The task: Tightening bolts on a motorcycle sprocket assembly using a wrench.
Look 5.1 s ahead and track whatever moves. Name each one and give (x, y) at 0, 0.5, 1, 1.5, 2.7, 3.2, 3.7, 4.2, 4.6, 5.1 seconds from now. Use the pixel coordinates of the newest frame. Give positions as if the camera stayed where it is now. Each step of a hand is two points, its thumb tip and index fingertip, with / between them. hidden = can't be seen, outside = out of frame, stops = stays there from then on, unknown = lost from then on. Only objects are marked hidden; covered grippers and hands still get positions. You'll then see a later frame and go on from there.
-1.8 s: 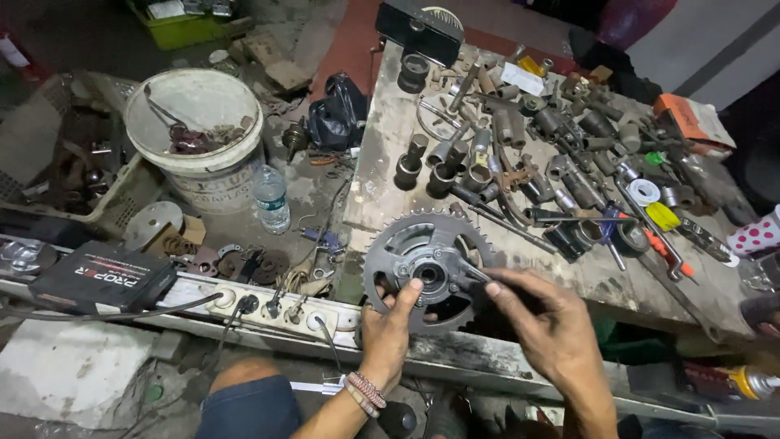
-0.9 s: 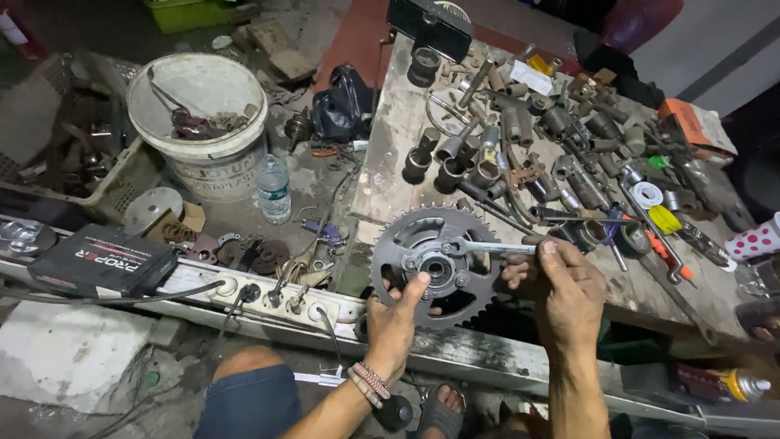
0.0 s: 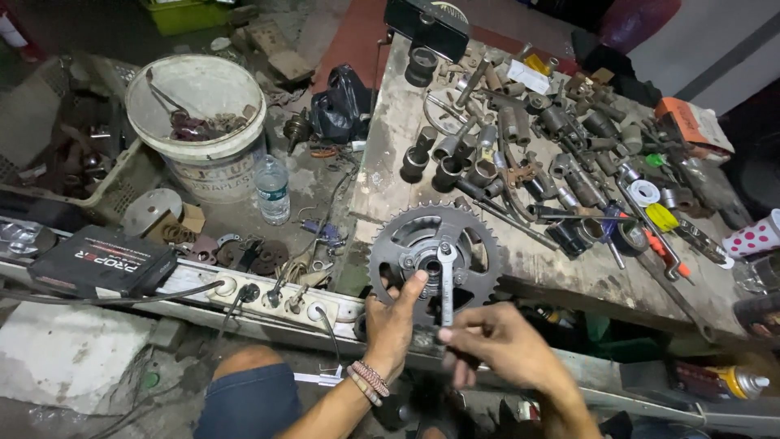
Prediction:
silver open-end wrench: (447, 294) (418, 306) (501, 259) (481, 216) (490, 243) (448, 291) (463, 291) (513, 241) (497, 221) (476, 208)
left hand: (420, 274)/(402, 281) (421, 277)/(415, 295) (422, 275)/(406, 275) (420, 275)/(402, 284) (418, 275)/(402, 287) (419, 276)/(399, 284) (419, 276)/(400, 284) (420, 275)/(406, 285) (417, 275)/(380, 286) (416, 273)/(395, 277)
right hand: (442, 337)/(446, 356) (407, 347)/(403, 368) (553, 261)/(543, 267) (514, 183)/(514, 206) (526, 232)/(520, 251) (447, 326)/(460, 351) (472, 325)/(471, 341) (552, 259)/(546, 255) (537, 194)/(522, 210) (504, 172)/(499, 195)

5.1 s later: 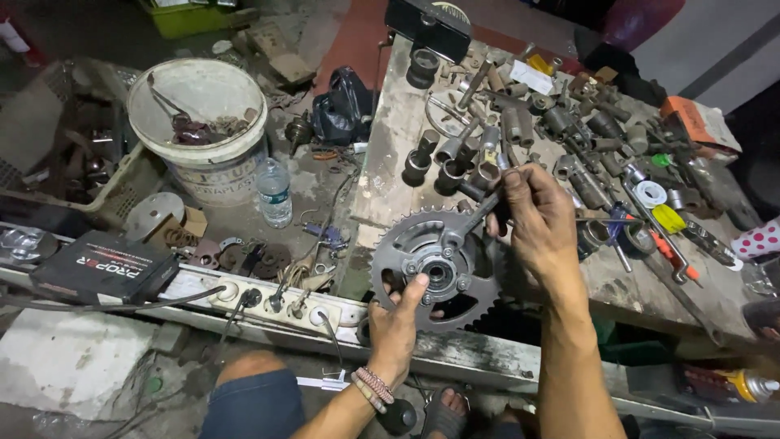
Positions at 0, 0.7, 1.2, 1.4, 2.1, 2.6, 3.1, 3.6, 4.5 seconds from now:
silver open-end wrench: (481, 212) (480, 223) (467, 293) (453, 294) (520, 241) (489, 225) (494, 238) (499, 247) (524, 246)
left hand: (421, 278)/(399, 281) (421, 278)/(397, 282) (422, 278)/(402, 274) (423, 278)/(409, 266) (421, 278)/(401, 280) (423, 279)/(403, 279) (425, 281)/(410, 285) (423, 277)/(400, 309) (418, 273)/(412, 287)
right hand: (510, 175)/(505, 199) (511, 196)/(499, 204) (479, 327)/(489, 339) (441, 331)/(474, 352) (561, 234)/(557, 249) (516, 208)/(516, 224) (517, 224)/(524, 240) (529, 242)/(529, 261) (496, 243)/(498, 243)

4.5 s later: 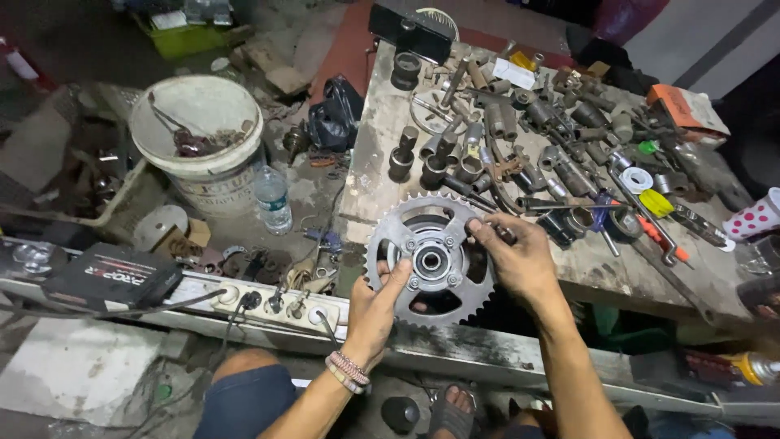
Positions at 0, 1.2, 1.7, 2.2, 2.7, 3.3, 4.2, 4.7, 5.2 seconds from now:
silver open-end wrench: (502, 232) (508, 269) (508, 267) (569, 224) (485, 206) (475, 208) (438, 283) (496, 217) (486, 211)
left hand: (403, 264)/(399, 278) (381, 246)/(338, 230) (431, 273)/(410, 261) (427, 275)/(393, 264) (419, 273)/(393, 273) (421, 274)/(386, 270) (423, 272)/(409, 278) (424, 275)/(392, 280) (424, 274)/(388, 277)
right hand: (475, 230)/(478, 231) (479, 261)/(481, 247) (487, 259)/(491, 252) (598, 208)/(591, 213) (514, 194)/(521, 189) (500, 196)/(511, 189) (429, 309)/(434, 285) (515, 226)/(516, 215) (517, 192)/(502, 194)

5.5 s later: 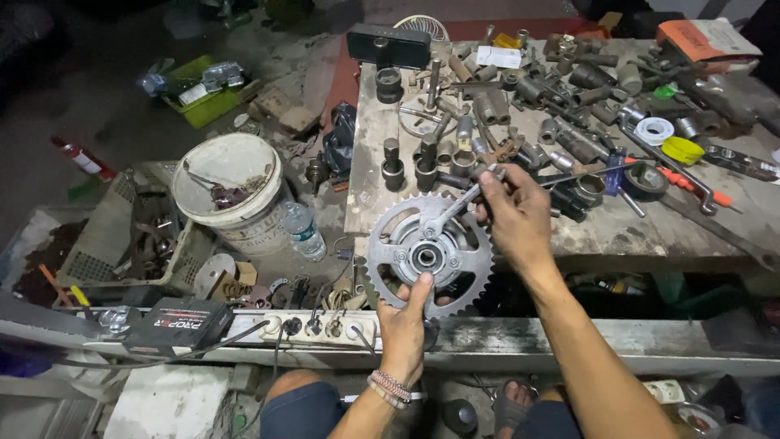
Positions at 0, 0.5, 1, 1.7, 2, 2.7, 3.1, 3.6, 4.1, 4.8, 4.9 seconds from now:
silver open-end wrench: (463, 201) (469, 252) (429, 289) (469, 198) (467, 204) (445, 272) (437, 266) (474, 222) (468, 214) (473, 225) (469, 237)
left hand: (426, 277)/(399, 285) (423, 276)/(396, 274) (424, 275)/(387, 269) (424, 278)/(404, 286) (424, 278)/(398, 273) (424, 277)/(408, 281) (426, 278)/(406, 286) (424, 279)/(402, 277) (425, 279)/(406, 282) (423, 278)/(395, 279) (423, 278)/(400, 280)
right hand: (484, 176)/(477, 181) (482, 260)/(489, 273) (422, 314)/(441, 327) (487, 185)/(487, 195) (484, 186)/(484, 194) (447, 300)/(444, 279) (433, 296)/(432, 288) (481, 207)/(487, 221) (477, 201)/(489, 205) (482, 218)/(493, 238) (483, 233)/(486, 255)

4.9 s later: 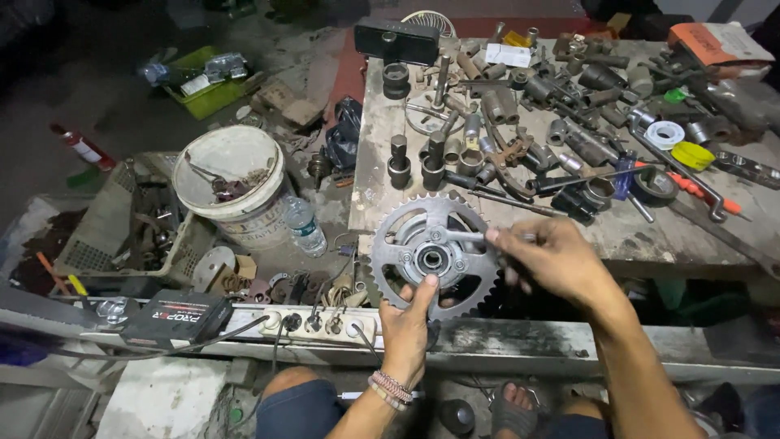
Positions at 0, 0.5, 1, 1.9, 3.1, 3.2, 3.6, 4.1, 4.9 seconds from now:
silver open-end wrench: (479, 238) (444, 277) (517, 183) (492, 210) (464, 264) (460, 273) (475, 270) (487, 227) (465, 201)
left hand: (429, 277)/(405, 278) (432, 277)/(409, 271) (437, 281)/(419, 278) (434, 280)/(411, 281) (433, 280)/(411, 289) (432, 280)/(413, 282) (433, 281)/(413, 289) (434, 281)/(423, 278) (434, 280)/(418, 283)
right hand: (493, 234)/(495, 256) (437, 302)/(452, 337) (515, 220)/(518, 204) (503, 197)/(530, 192) (477, 287)/(472, 259) (463, 297)/(462, 266) (485, 282)/(474, 260) (519, 216)/(516, 216) (486, 156)/(475, 170)

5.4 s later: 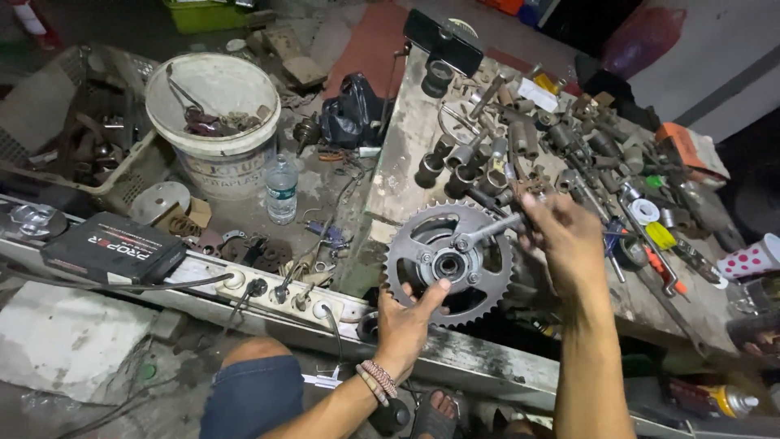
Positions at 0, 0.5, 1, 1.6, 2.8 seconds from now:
silver open-end wrench: (498, 227) (467, 290) (474, 276) (520, 218) (484, 273)
left hand: (445, 284)/(397, 280) (447, 284)/(425, 276) (445, 285)/(421, 275) (447, 283)/(409, 276) (447, 281)/(412, 284)
right hand: (525, 199)/(524, 215) (464, 317)/(466, 302) (479, 294)/(475, 287) (525, 212)/(531, 220) (492, 285)/(497, 307)

